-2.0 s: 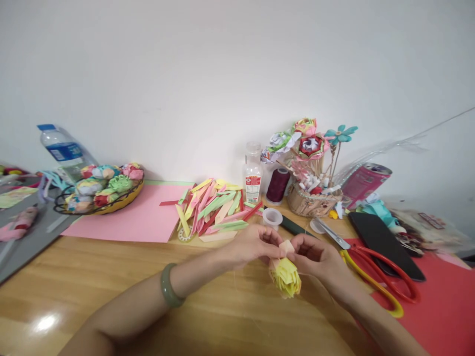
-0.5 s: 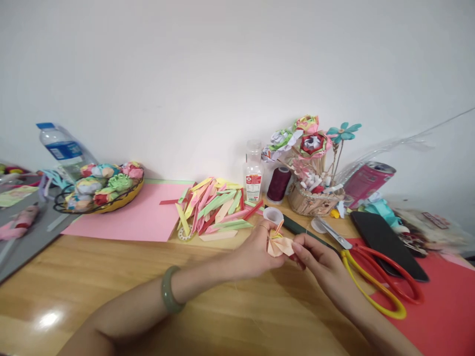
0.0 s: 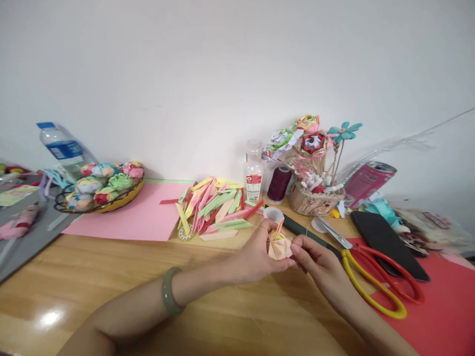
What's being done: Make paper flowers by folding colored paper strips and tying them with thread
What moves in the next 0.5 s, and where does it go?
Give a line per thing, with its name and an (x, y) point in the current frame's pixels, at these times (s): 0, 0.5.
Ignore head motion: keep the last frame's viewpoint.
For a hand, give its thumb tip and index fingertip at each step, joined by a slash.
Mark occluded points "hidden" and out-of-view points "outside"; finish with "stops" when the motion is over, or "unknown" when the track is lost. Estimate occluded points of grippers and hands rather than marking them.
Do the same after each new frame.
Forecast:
left hand: (298, 262)/(283, 231) (305, 271)/(283, 232)
right hand: (292, 243)/(296, 262) (302, 233)/(301, 248)

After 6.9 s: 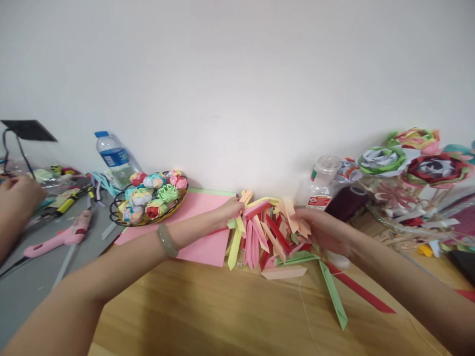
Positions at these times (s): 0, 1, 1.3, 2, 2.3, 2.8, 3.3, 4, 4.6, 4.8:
pile of folded colored paper strips: (270, 233) (273, 243) (270, 251) (275, 250) (277, 252) (274, 255) (272, 259) (280, 271) (283, 273) (294, 277)
folded yellow paper strip: hidden hidden (277, 203) (275, 194) (252, 208) (253, 209) (253, 209) hidden hidden hidden
left hand: (254, 212)/(256, 209) (277, 210)/(281, 207) (268, 204)/(266, 210) (266, 195)/(265, 199) (252, 211)/(251, 205) (257, 236)/(264, 220) (190, 260)/(222, 228) (201, 257)/(219, 226) (268, 287)/(264, 238) (283, 290)/(278, 237)
right hand: (289, 219)/(284, 220) (291, 235)/(283, 228) (299, 227)/(292, 228) (314, 226)/(303, 222) (320, 236)/(308, 234) (302, 248)/(294, 232) (264, 229)/(258, 213) (268, 249)/(260, 227) (283, 246)/(276, 230) (291, 244)/(285, 234)

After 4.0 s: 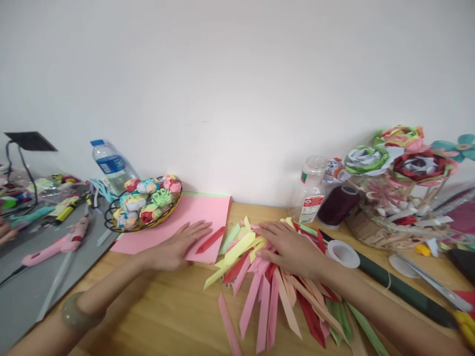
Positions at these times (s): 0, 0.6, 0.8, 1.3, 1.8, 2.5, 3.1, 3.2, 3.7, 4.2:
pile of folded colored paper strips: (273, 274) (277, 276) (287, 280) (290, 289) (283, 289) stops
left hand: (194, 262)/(211, 230) (257, 291)/(255, 240) (272, 293)/(269, 239) (219, 269)/(243, 243) (190, 249)/(197, 234) (180, 236)/(190, 216) (192, 257)/(200, 228) (191, 256)/(201, 229) (186, 242)/(197, 224) (186, 240)/(197, 223)
right hand: (259, 252)/(252, 230) (274, 248)/(268, 232) (281, 246)/(277, 236) (276, 235)/(276, 240) (242, 236)/(245, 249) unknown

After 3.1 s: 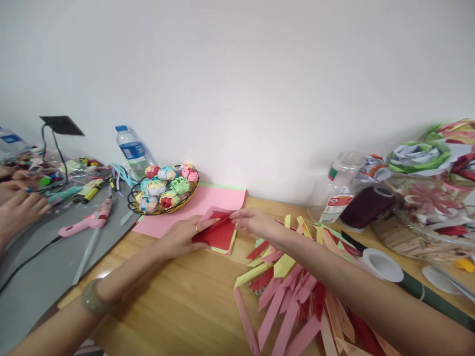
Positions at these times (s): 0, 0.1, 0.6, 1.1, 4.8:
left hand: (209, 246)/(218, 219) (208, 244)/(219, 220) (204, 230)/(214, 214) (204, 228)/(215, 214) (198, 235)/(218, 224)
right hand: (229, 217)/(228, 216) (229, 218)/(228, 216) (232, 233)/(232, 231) (228, 238)/(228, 234) unknown

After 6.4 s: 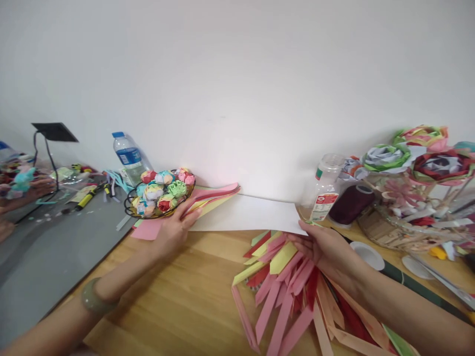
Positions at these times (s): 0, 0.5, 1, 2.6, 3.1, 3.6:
pile of folded colored paper strips: (291, 287) (294, 292) (291, 312) (309, 320) stops
stack of colored paper with pink top sheet: (197, 202) (198, 202) (196, 206) (197, 220) stops
white paper sheet: (249, 215) (249, 226) (251, 227) hidden (279, 235) (289, 235)
clear plastic bottle with red label: (324, 190) (324, 190) (324, 190) (336, 193) (344, 196) (340, 195)
right hand: (296, 226)/(292, 224) (268, 243)/(260, 238) (277, 285)/(272, 278) (329, 183)/(362, 141) (336, 186)/(372, 142) (333, 187)/(365, 142)

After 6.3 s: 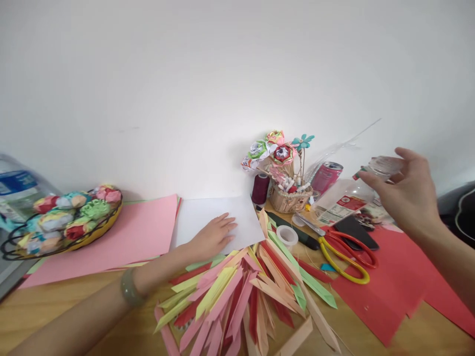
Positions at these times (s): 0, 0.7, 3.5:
pile of folded colored paper strips: (237, 292) (237, 292) (274, 276)
clear plastic bottle with red label: hidden (334, 189) (319, 195)

